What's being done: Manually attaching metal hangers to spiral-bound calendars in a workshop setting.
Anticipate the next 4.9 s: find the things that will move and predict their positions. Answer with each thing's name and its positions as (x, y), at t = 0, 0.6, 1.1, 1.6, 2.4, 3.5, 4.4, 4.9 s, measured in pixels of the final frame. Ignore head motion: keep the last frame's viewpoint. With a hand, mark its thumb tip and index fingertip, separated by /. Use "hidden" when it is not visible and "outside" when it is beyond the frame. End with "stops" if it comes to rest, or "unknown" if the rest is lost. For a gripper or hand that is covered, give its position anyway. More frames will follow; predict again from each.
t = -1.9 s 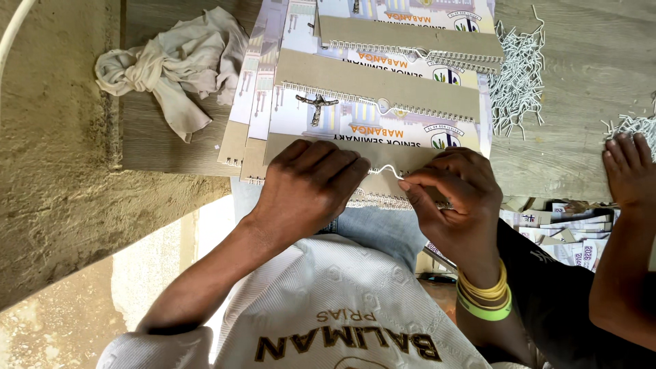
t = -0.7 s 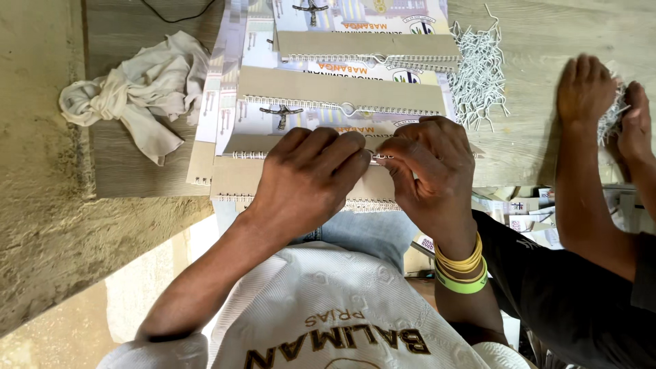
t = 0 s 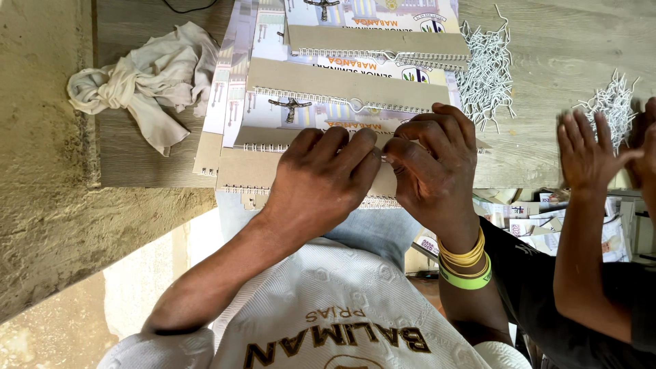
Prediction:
white wire hanger: (384, 155) (390, 152) (391, 152) (393, 153) (392, 136) (397, 138) stops
left hand: (346, 146)/(357, 168) (360, 134)/(361, 156) (358, 133)/(368, 155) (376, 125)/(372, 151) (358, 119)/(384, 119) (364, 129)/(377, 139) (393, 135)/(383, 141) (378, 134)/(388, 141)
right hand: (400, 143)/(390, 152) (396, 138)/(396, 153) (391, 143)/(399, 153) (396, 144)/(404, 152) (404, 133)/(407, 137) (393, 140)/(400, 135) (398, 137)/(408, 137) (398, 137)/(406, 141)

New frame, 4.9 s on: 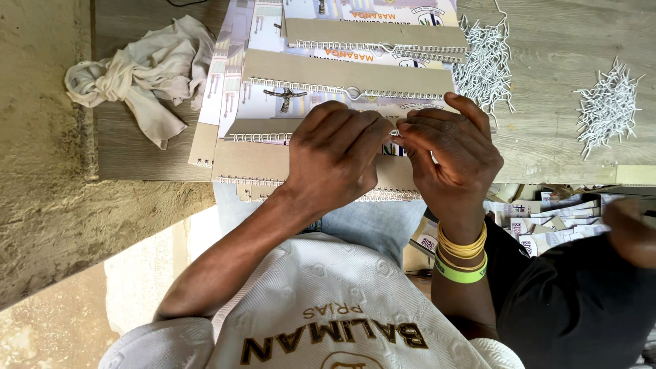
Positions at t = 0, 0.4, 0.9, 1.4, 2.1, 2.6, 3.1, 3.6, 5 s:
spiral-bound calendar: (348, 111) (351, 109) (350, 113) (350, 132) (346, 85) stops
spiral-bound calendar: (381, 172) (381, 172) (381, 172) (381, 172) (357, 139) (377, 124) (386, 136) (385, 140) (321, 123)
white wire hanger: (395, 133) (392, 131) (372, 134) (349, 98) stops
white wire hanger: hidden hidden hidden hidden hidden hidden hidden (499, 113) (361, 158)
left hand: (372, 125)/(382, 132) (386, 143)/(384, 115) (302, 117)/(331, 128) (310, 162)/(336, 155) (311, 172)/(324, 150) (314, 140)/(325, 144) (333, 157)/(337, 167) (333, 160)/(333, 175) (308, 153)/(319, 158)
right hand: (392, 128)/(399, 132) (400, 123)/(407, 128) (399, 122)/(407, 131) (511, 141)/(508, 145) (490, 127)/(492, 128) (493, 128)/(496, 143) (509, 123)/(508, 134) (499, 122)/(499, 111) (381, 160)/(377, 167)

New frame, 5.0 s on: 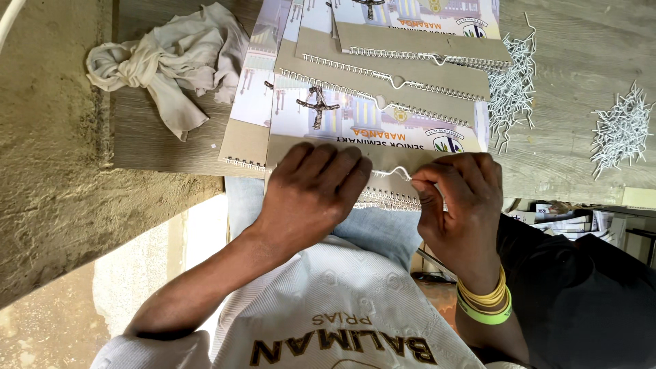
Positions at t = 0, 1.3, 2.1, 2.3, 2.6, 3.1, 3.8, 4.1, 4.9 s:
spiral-bound calendar: (377, 138) (386, 124) (386, 120) (388, 121) (391, 121) (390, 122) (413, 139) (408, 131) (381, 88)
white wire hanger: (398, 170) (413, 158) (424, 154) (432, 153) (420, 152) (420, 153) (382, 104) stops
left hand: (349, 163)/(359, 169) (395, 143)/(397, 153) (416, 137)/(416, 150) (423, 140)/(419, 158) (392, 144)/(418, 145) (382, 149)/(420, 147) (345, 156)/(380, 158) (377, 143)/(365, 144) (345, 160)/(370, 129)
right hand: (420, 175)/(415, 182) (424, 146)/(422, 153) (427, 149)/(430, 153) (426, 149)/(430, 152) (430, 147)/(436, 150) (430, 141)/(430, 150) (468, 165)/(478, 162) (517, 152)/(523, 151) (535, 158)/(524, 152)

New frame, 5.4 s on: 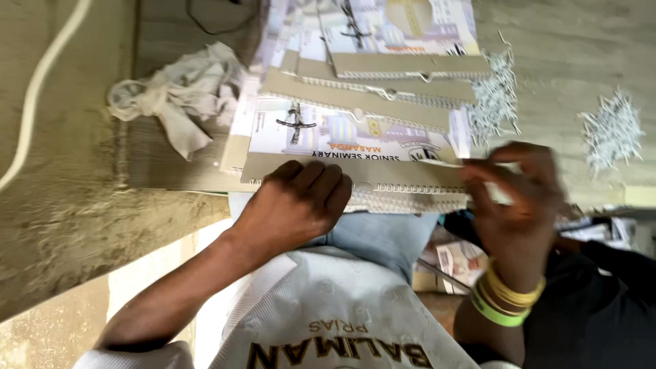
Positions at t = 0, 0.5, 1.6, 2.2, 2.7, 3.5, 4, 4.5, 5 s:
spiral-bound calendar: (354, 149) (347, 154) (343, 146) (354, 142) (352, 140) (350, 140) (351, 140) (350, 140) (370, 162)
white wire hanger: (443, 164) (374, 191) (370, 187) (381, 179) (382, 176) (389, 176) (388, 180) (378, 171) (374, 145)
left hand: (321, 178)/(331, 188) (328, 180)/(334, 191) (325, 165)/(330, 179) (352, 162)/(355, 180) (342, 164)/(349, 187) (382, 164)/(363, 171) (381, 171)/(375, 181) (359, 171)/(365, 150) (337, 186)/(346, 194)
right hand: (475, 155)/(477, 154) (386, 190)/(387, 195) (385, 174)/(388, 177) (384, 168)/(386, 174) (382, 168)/(384, 177) (385, 169)/(388, 173) (385, 169)/(389, 178) (390, 161)/(388, 171) (511, 176)/(508, 184)

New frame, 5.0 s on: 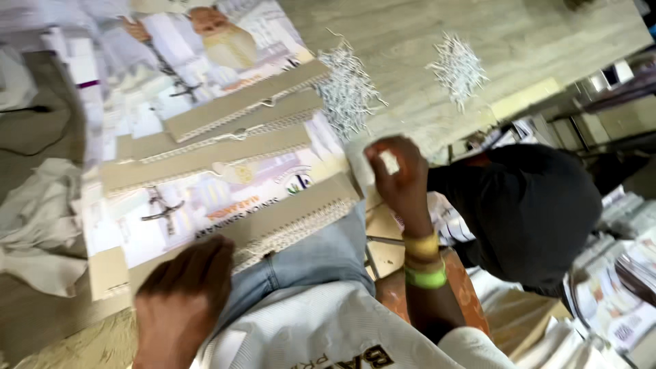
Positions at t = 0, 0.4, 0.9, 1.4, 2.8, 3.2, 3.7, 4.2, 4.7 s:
spiral-bound calendar: (238, 205) (225, 165) (231, 136) (220, 145) stops
spiral-bound calendar: hidden (246, 208) (246, 208) (214, 196) (224, 206) (222, 199) (217, 196) (212, 200) (225, 185)
white wire hanger: (240, 185) (225, 168) (225, 168) (225, 168) (225, 168) (225, 168) (225, 168) (225, 168) hidden
white wire hanger: hidden (380, 105) (350, 140) (295, 203) (233, 237) (262, 226) (261, 219) (256, 209) (252, 201)
left hand: (218, 244)/(230, 247) (184, 184)/(196, 197) (214, 203)/(210, 174) (175, 237)/(177, 220) (188, 251)/(199, 254) (226, 234)/(236, 245) (216, 230)/(229, 234) (218, 229)/(237, 234) (201, 224)/(211, 234)
right hand: (369, 154)/(375, 159) (384, 109)/(379, 97) (391, 121)/(383, 111) (305, 184)/(294, 196) (241, 238)/(243, 244) (250, 222)/(257, 225) (248, 214)/(253, 221) (248, 213)/(257, 216) (291, 173)/(274, 180)

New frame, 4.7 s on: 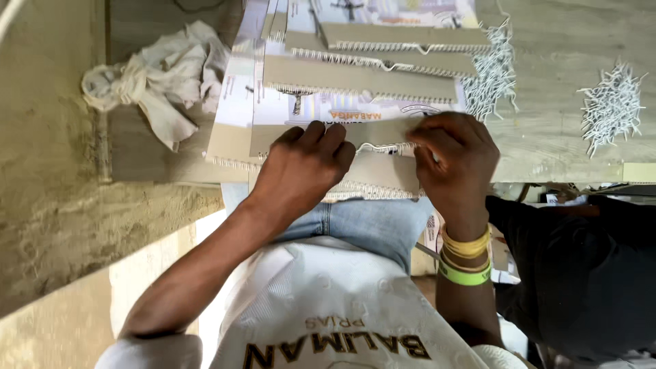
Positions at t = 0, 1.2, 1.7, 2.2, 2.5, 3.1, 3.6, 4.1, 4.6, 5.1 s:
spiral-bound calendar: hidden (357, 166) (352, 161) (346, 156) (345, 154) (347, 153) (347, 150) (347, 150) (348, 145) (344, 144)
white wire hanger: (371, 147) (358, 124) stops
white wire hanger: hidden (517, 57) (536, 51) (402, 162) (382, 171) (369, 182) (342, 171) (376, 177) (380, 169) (387, 168)
left hand: (323, 146)/(330, 159) (313, 183)/(328, 179) (311, 195)/(332, 181) (306, 175)/(326, 179) (327, 174)/(330, 184) (330, 176)/(334, 181) (319, 167)/(323, 173) (353, 163)/(350, 183) (355, 155)/(356, 171) (354, 152)/(362, 171)
right hand: (423, 138)/(409, 136) (521, 54)/(522, 52) (547, 61)/(534, 57) (433, 158)/(418, 161) (393, 168)/(396, 172) (380, 178)/(384, 184) (347, 174)/(359, 179) (375, 166)/(381, 170) (382, 158)/(381, 164) (380, 161)/(382, 167)

